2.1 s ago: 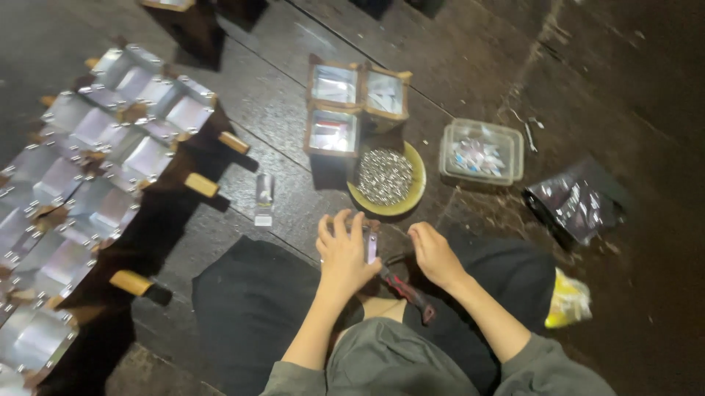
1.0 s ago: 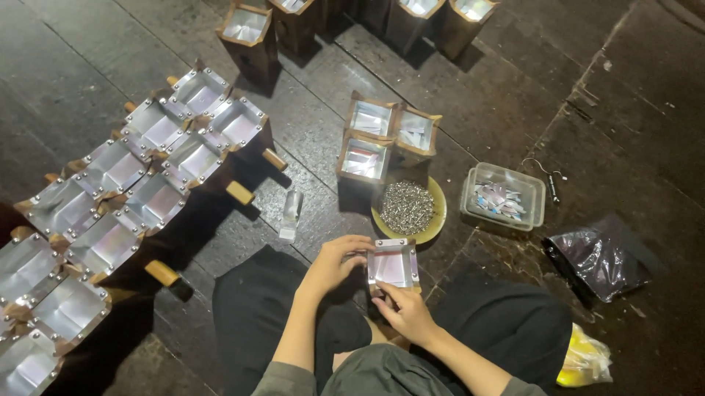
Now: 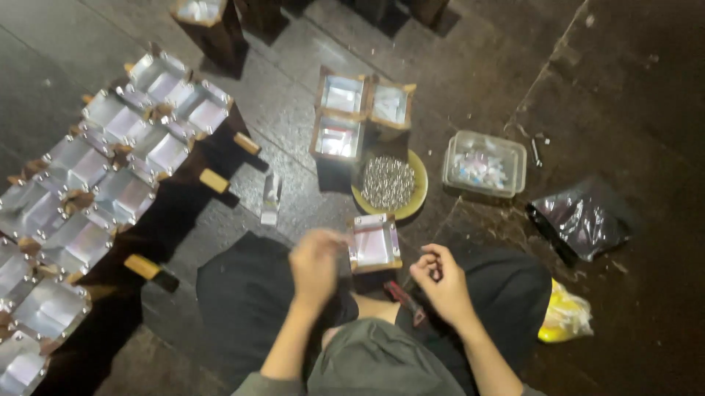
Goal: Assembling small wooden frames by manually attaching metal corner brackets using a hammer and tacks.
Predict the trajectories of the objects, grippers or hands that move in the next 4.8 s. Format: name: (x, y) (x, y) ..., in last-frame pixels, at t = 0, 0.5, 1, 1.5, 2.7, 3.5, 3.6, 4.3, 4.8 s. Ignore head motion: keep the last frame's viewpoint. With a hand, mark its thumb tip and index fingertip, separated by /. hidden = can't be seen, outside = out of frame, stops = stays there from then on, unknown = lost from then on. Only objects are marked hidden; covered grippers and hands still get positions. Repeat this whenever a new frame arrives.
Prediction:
claw hammer with red and black handle: (403, 299) (406, 301) (402, 296) (402, 299) (433, 267) (413, 272) (408, 279) (430, 288) (420, 302)
left hand: (332, 241)/(342, 249) (333, 233)/(332, 235) (357, 238)/(338, 242) (361, 240)/(343, 246) (354, 235)/(355, 233) (354, 238)/(363, 237) (354, 237)/(362, 238) (350, 235)/(356, 220) (369, 242)/(369, 235)
right hand: (410, 276)/(419, 256) (403, 294)/(415, 290) (390, 300)/(406, 301) (395, 310)/(409, 304) (427, 292)/(432, 263) (403, 286)/(406, 270) (398, 287)/(398, 276) (429, 303)/(428, 287) (421, 227)/(425, 226)

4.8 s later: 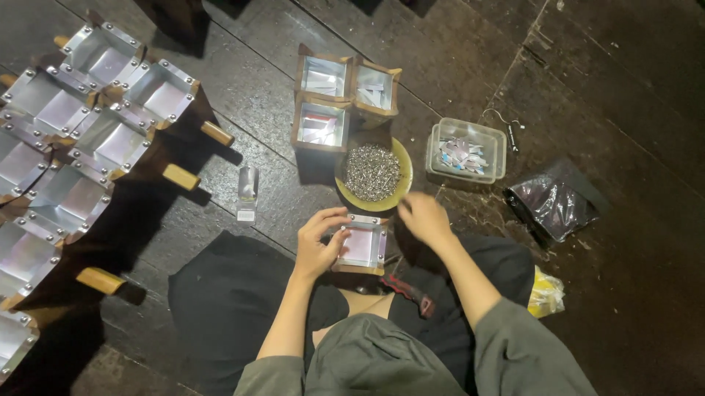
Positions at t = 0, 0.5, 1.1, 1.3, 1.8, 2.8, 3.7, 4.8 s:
claw hammer with red and black handle: (403, 288) (403, 288) (403, 288) (403, 288) (396, 279) (378, 257) (371, 268) (387, 291)
left hand: (351, 230)/(351, 222) (340, 225)/(346, 226) (341, 237)/(321, 219) (342, 238)/(322, 220) (344, 237)/(325, 221) (343, 239)/(328, 224) (354, 273)/(329, 226) (340, 234)/(314, 230)
right hand: (401, 210)/(403, 209) (380, 184)/(379, 181) (345, 227)/(345, 226) (345, 225)/(344, 226) (388, 217)/(382, 226) (383, 285)/(386, 254) (377, 289)/(373, 266) (394, 247)/(387, 237)

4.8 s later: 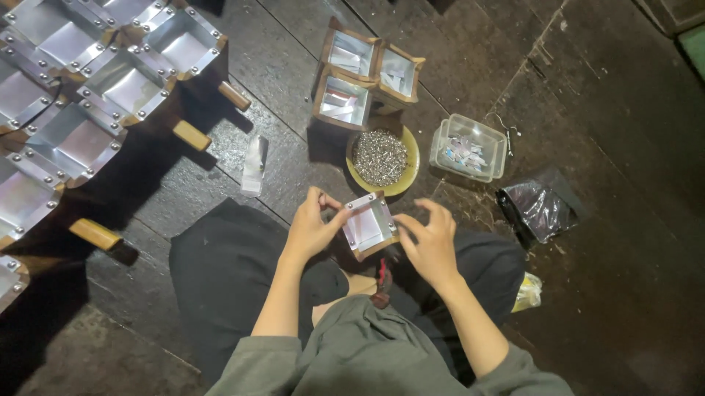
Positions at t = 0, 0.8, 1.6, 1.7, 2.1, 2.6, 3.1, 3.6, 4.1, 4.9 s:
wooden box frame with metal lining: (369, 224) (372, 224) (370, 222) (371, 221) (365, 221) (348, 204) (356, 204) stops
claw hammer with red and black handle: (383, 278) (383, 278) (383, 278) (383, 278) (383, 278) (383, 278) (383, 278) (383, 278) (375, 268) (488, 247)
left hand: (349, 214)/(324, 206) (341, 205)/(321, 207) (368, 259)/(358, 253) (368, 258)/(357, 252) (369, 254)/(358, 250) (368, 225)/(359, 230) (386, 190)/(387, 190) (383, 196)/(383, 195) (383, 200)/(385, 197) (381, 205)/(387, 204)
right hand: (400, 233)/(394, 222) (401, 217)/(401, 212) (381, 246)/(381, 241) (380, 247)/(380, 242) (371, 245)/(387, 238) (370, 213)/(376, 194) (367, 214)/(372, 194) (368, 213)/(371, 194) (357, 247)/(367, 235) (451, 252)/(479, 212)

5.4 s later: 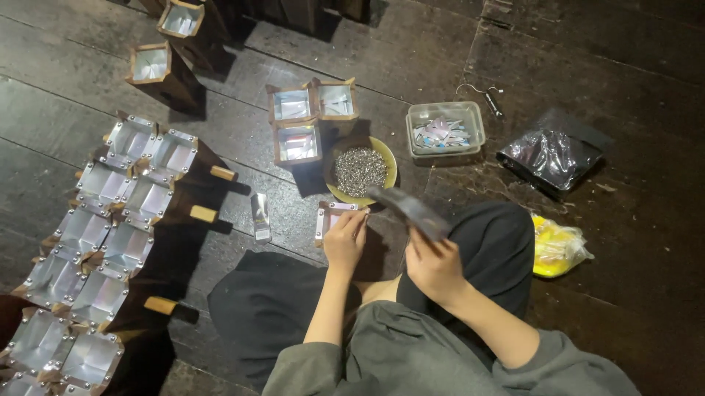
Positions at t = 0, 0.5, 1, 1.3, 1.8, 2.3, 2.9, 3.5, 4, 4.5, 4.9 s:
wooden box frame with metal lining: (342, 223) (345, 230) (349, 232) (351, 227) stops
claw hammer with red and black handle: (424, 231) (418, 250) (407, 275) (407, 272) (407, 272) (407, 272) (407, 272) (407, 272) (404, 261) (423, 215) (400, 225)
left hand: (365, 218)/(368, 215) (366, 222)/(367, 205) (365, 225)/(354, 210) (367, 224)/(352, 211) (367, 219)/(351, 209) (369, 215)/(351, 207) stops
right hand: (412, 241)/(400, 224) (417, 262)/(416, 231) (395, 270)/(398, 260) (368, 217)/(362, 200) (404, 158)/(393, 157) (391, 185)/(395, 184) (382, 209)/(382, 207) (375, 216)/(379, 217) (398, 278)/(412, 258) (430, 239)/(424, 221) (410, 251)/(410, 217)

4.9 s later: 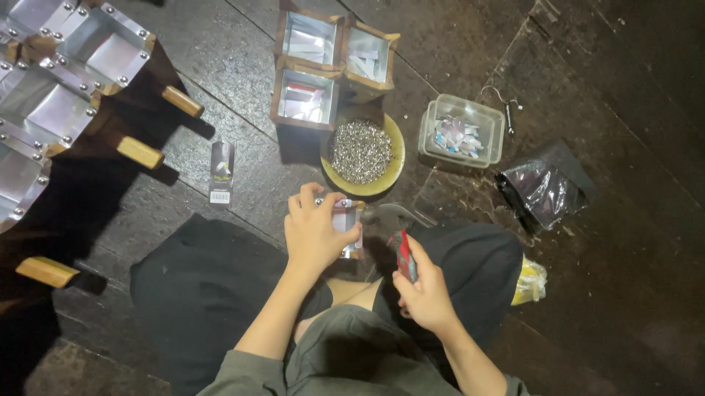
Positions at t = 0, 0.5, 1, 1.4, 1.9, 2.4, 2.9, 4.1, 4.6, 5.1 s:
wooden box frame with metal lining: (339, 228) (341, 228) (341, 231) (345, 227) (322, 220) (322, 224) (330, 221) (339, 213) stops
claw hammer with red and black handle: (405, 253) (408, 253) (402, 265) (397, 267) (363, 294) (363, 294) (363, 294) (363, 294) (367, 274) (370, 260)
left hand: (356, 228)/(341, 199) (357, 235)/(343, 200) (356, 234)/(342, 191) (316, 225)/(306, 197) (363, 213)/(366, 220) (307, 228)/(283, 209) (305, 220)/(269, 201) (334, 241)/(322, 216) (330, 241)/(334, 230) (303, 199)/(305, 198)
right hand: (400, 278)/(405, 236) (402, 279)/(413, 239) (398, 282)/(407, 249) (403, 277)/(396, 267) (377, 256)/(379, 256) (346, 244)/(340, 233) (346, 247)/(340, 236) (374, 264)/(380, 243) (368, 256)/(381, 235) (354, 266)/(375, 263)

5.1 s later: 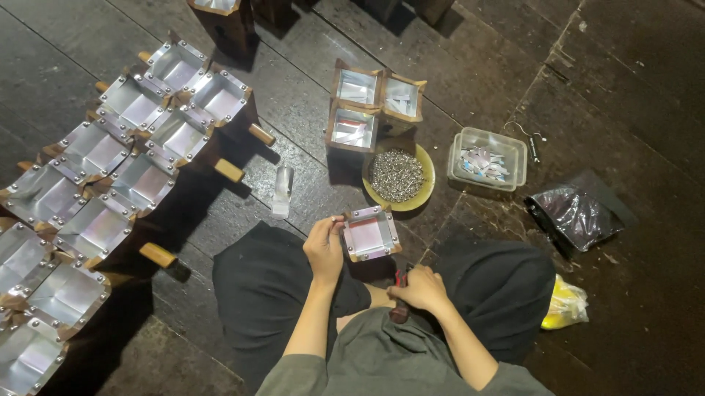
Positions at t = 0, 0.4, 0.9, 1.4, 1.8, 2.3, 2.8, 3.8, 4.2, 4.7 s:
claw hammer with red and black handle: (401, 284) (453, 256) (377, 252) (386, 246) (433, 252) (418, 274) (418, 279) (418, 279) hidden hidden
left hand: (341, 220)/(342, 220) (341, 221)/(345, 220) (338, 229)/(349, 224) (336, 224)/(348, 224) (339, 221)/(347, 221) (348, 221)/(351, 223) (349, 224)/(353, 229) (303, 213)/(323, 217) stops
right hand: (386, 291)/(407, 290) (446, 265)/(451, 259) (385, 270)/(381, 245) (389, 264)/(389, 237) (432, 267)/(430, 249) (423, 252)/(424, 254) (405, 195)/(408, 194) (385, 198)/(384, 192) (345, 224)/(345, 227) (341, 222)/(347, 229)

